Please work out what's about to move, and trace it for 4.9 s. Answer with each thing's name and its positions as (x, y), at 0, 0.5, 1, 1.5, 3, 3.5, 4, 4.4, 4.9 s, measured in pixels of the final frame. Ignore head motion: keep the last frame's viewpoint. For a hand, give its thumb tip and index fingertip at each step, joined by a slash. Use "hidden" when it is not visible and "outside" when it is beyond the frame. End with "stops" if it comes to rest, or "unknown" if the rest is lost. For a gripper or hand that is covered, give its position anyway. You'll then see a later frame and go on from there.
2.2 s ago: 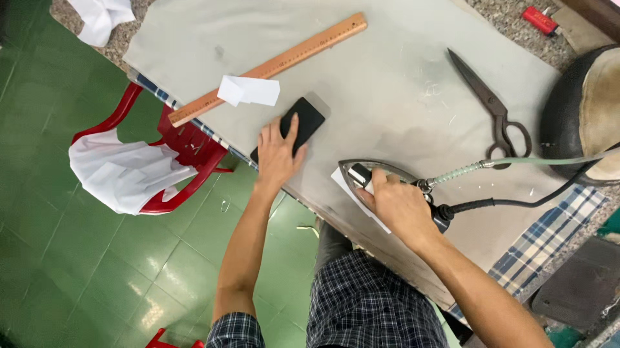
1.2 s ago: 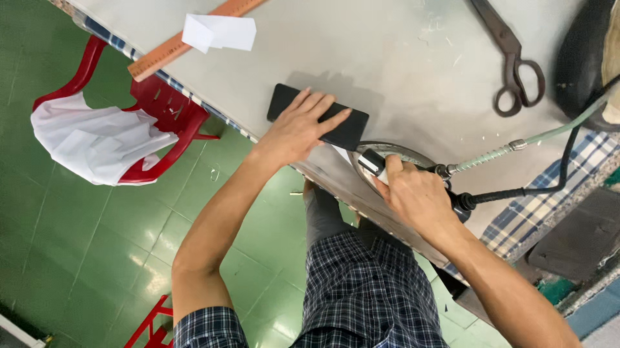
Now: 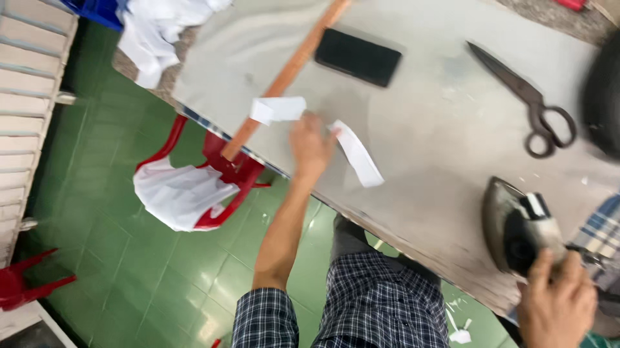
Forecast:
steam iron: (523, 232) (523, 217) (521, 208) (527, 211) (527, 211) (527, 211) (526, 213) (492, 255) (467, 249)
small white fabric strip: (356, 154) (307, 118) stops
small white fabric strip: (277, 109) (274, 112) (407, 209) (414, 205) (374, 198) stops
left hand: (337, 129)/(317, 118) (285, 121)/(278, 121) (379, 202)/(379, 203) (406, 218)/(411, 199) (343, 175)/(344, 175) (406, 236)/(400, 206) (416, 244)/(410, 209) stops
right hand: (526, 277)/(551, 252) (519, 201)/(557, 196) (515, 195)/(561, 173) (412, 253)/(420, 226) (404, 215)/(403, 212) (501, 249)/(539, 235) (530, 197)/(543, 189) (473, 264)/(498, 240) (452, 257)/(470, 235)

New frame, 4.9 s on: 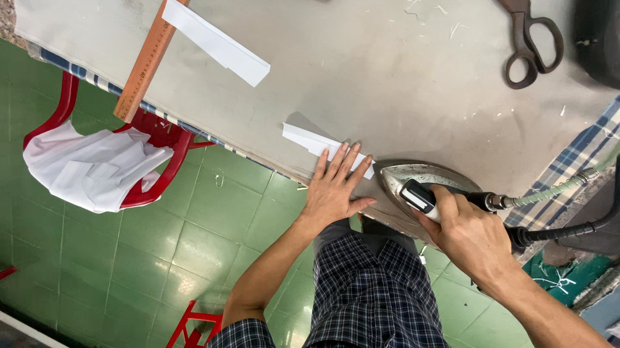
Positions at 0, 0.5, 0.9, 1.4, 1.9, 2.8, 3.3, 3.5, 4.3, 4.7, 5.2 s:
steam iron: (434, 201) (433, 198) (426, 192) (421, 189) (405, 170) (392, 156) (380, 150) (370, 144) (347, 130) (344, 135) (351, 138)
black rectangular block: hidden hidden hidden hidden hidden hidden hidden hidden outside (178, 8) (281, 229)
small white fabric strip: (327, 150) (327, 150) (325, 148) (324, 146) (325, 147) (312, 140) (310, 140) (302, 137) (295, 136) stops
left hand: (379, 200)/(371, 156) (379, 200)/(370, 156) (366, 192)/(354, 144) (342, 176)/(330, 132) (332, 168)/(317, 125) (321, 163)/(308, 121) (317, 159)/(304, 117) (307, 152)/(289, 110) outside (240, 45)/outside (313, 228)/(279, 207)
right hand: (418, 216)/(439, 188) (412, 208)/(434, 184) (398, 208)/(427, 175) (394, 200)/(421, 173) (374, 183)/(402, 158) (359, 173)/(376, 142) (349, 165)/(363, 133) (337, 158)/(351, 125) (302, 140)/(324, 104) (311, 144)/(322, 110) (314, 145)/(336, 119)

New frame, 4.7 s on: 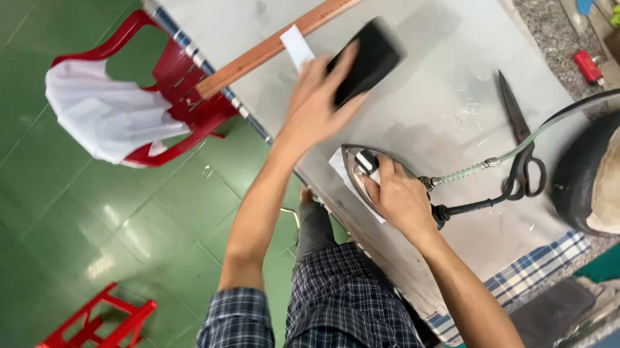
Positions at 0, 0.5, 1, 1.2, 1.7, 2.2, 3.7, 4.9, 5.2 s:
steam iron: (383, 182) (386, 191) (376, 177) (376, 181) (451, 275) (470, 282) (405, 197) (504, 262) (463, 187)
black rectangular block: (360, 64) (321, 235) (279, 117) (292, 130) (383, 203) (343, 153) (415, 117) stops
small white fabric strip: (297, 47) (297, 47) (297, 47) (297, 47) (297, 47) (297, 47) (325, 114) (386, 217) (346, 196)
small white fabric strip: (347, 177) (347, 177) (347, 177) (347, 177) (347, 177) (347, 177) (341, 113) (393, 222) (352, 199)
left hand: (365, 94)/(351, 45) (331, 246)/(313, 218) (298, 143)/(296, 106) (305, 153)/(316, 123) (366, 219)/(403, 208) (333, 171)/(365, 148) (324, 103)/(334, 76) (419, 246)/(417, 243) (386, 217)/(385, 210)
right hand: (366, 179)/(382, 158) (365, 181)/(386, 168) (359, 180)/(378, 171) (357, 178)/(376, 172) (434, 278)/(450, 263) (461, 281)/(479, 275) (391, 174)/(410, 188) (524, 244)/(523, 253) (434, 189)/(478, 175)

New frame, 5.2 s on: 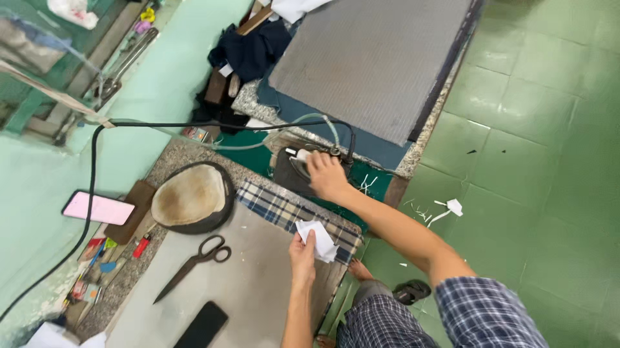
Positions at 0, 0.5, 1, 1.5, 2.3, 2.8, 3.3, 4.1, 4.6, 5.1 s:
black rectangular block: (201, 330) (201, 330) (201, 330) (201, 330) (273, 172) (240, 122) stops
small white fabric strip: (317, 241) (262, 251) (240, 326) (226, 309) stops
small white fabric strip: (317, 239) (261, 250) (242, 325) (228, 308) stops
large tailor's scissors: (192, 262) (192, 262) (192, 262) (192, 262) (286, 93) (300, 89) stops
white fabric piece: (96, 206) (96, 206) (96, 206) (96, 206) (96, 206) (96, 206) (96, 206) (85, 208) (169, 190) (88, 201)
left hand: (313, 230)/(311, 227) (225, 266)/(228, 259) (197, 346)/outside (175, 323)/(161, 325) (290, 187)/(276, 169) (263, 190)/(250, 176) (249, 307)/(234, 294) (170, 256)/(162, 242) stops
right hand: (311, 185)/(307, 156) (301, 214)/(292, 196) (224, 289)/(208, 281) (256, 213)/(249, 198) (284, 102)/(276, 83) (279, 171)/(275, 153) (237, 234)/(229, 217) (95, 224)/(107, 206) (187, 164)/(191, 166) (129, 152)/(131, 120)

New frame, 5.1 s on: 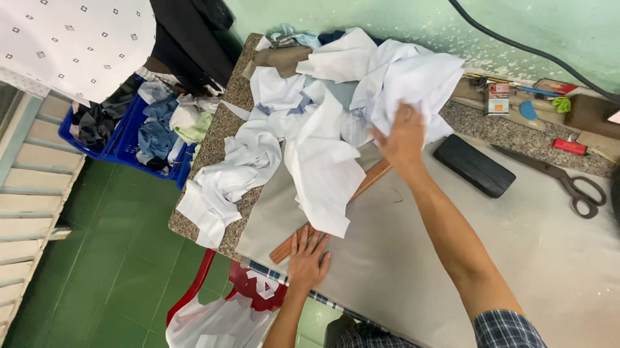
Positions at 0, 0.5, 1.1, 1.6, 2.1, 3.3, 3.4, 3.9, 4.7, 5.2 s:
white fabric piece: (322, 164) (322, 164) (314, 137) (310, 134) stops
white shirt panel with neckline: (412, 89) (495, 196) (532, 275) (548, 286) (513, 251) (458, 300) (490, 302) (514, 341) (474, 315) (493, 318)
left hand: (329, 252)/(328, 233) (332, 244)/(315, 224) (389, 233)/(384, 210) outside/(521, 324) (493, 293)/(474, 270) (416, 298)/(408, 287) (429, 299)/(420, 295) outside (403, 297)/(395, 280) (319, 294)/(293, 289)
right hand: (370, 128)/(403, 99) (585, 274)/(583, 273) (554, 337)/(571, 327) (569, 330)/(566, 328) outside (571, 286)/(573, 286) outside outside outside outside

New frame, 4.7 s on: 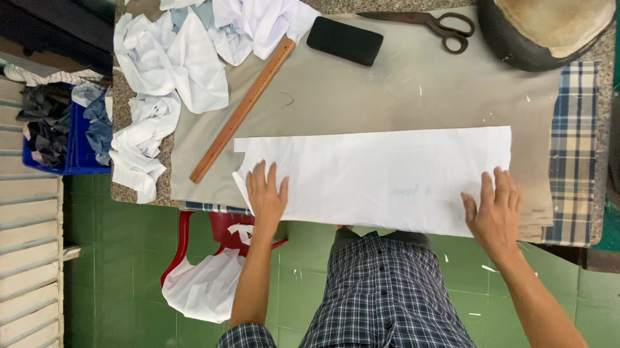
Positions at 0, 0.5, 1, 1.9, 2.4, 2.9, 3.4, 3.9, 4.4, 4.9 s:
steam iron: outside outside outside outside outside outside (521, 183) (273, 158) (237, 145) (348, 160)
white shirt panel with neckline: (376, 180) (407, 181) (407, 181) (365, 187) stops
left hand: (286, 176)/(274, 164) (232, 204)/(210, 207) (240, 137)/(215, 128) (259, 209)/(244, 191) (348, 211)/(335, 186) (497, 260)/(482, 226) (401, 203)/(387, 176) (220, 178)/(199, 171) (219, 180)/(193, 174) (298, 127)/(286, 104)
right hand: (464, 195)/(485, 174) (496, 224)/(515, 199) (492, 227)/(512, 202) (457, 240)/(470, 215) outside outside (527, 192)/(532, 169) (248, 165)/(261, 150) (210, 149)/(224, 137) (323, 154)/(347, 150)

